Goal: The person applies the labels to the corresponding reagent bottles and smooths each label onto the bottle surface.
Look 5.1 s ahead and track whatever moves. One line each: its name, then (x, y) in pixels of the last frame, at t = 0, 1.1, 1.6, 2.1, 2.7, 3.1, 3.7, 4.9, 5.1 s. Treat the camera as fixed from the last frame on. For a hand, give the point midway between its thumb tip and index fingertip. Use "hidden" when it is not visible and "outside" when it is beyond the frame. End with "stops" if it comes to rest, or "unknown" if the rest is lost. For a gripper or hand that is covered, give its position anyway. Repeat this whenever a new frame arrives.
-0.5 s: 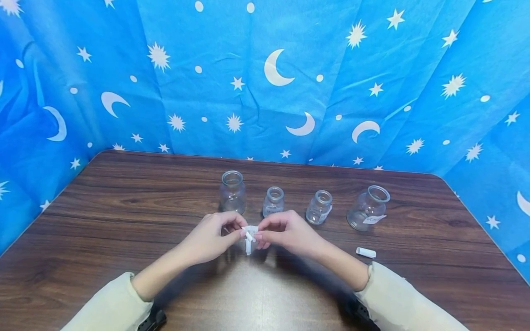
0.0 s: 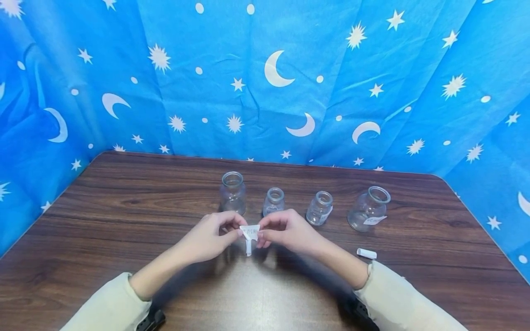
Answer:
small white paper label: (249, 231) (236, 215) (232, 213) stops
left hand: (248, 231) (233, 216) (226, 208) (224, 199) (222, 201) (223, 202) (225, 201) (227, 203) (228, 204)
right hand: (261, 235) (247, 217) (244, 216) (245, 212) (243, 209) (244, 204) stops

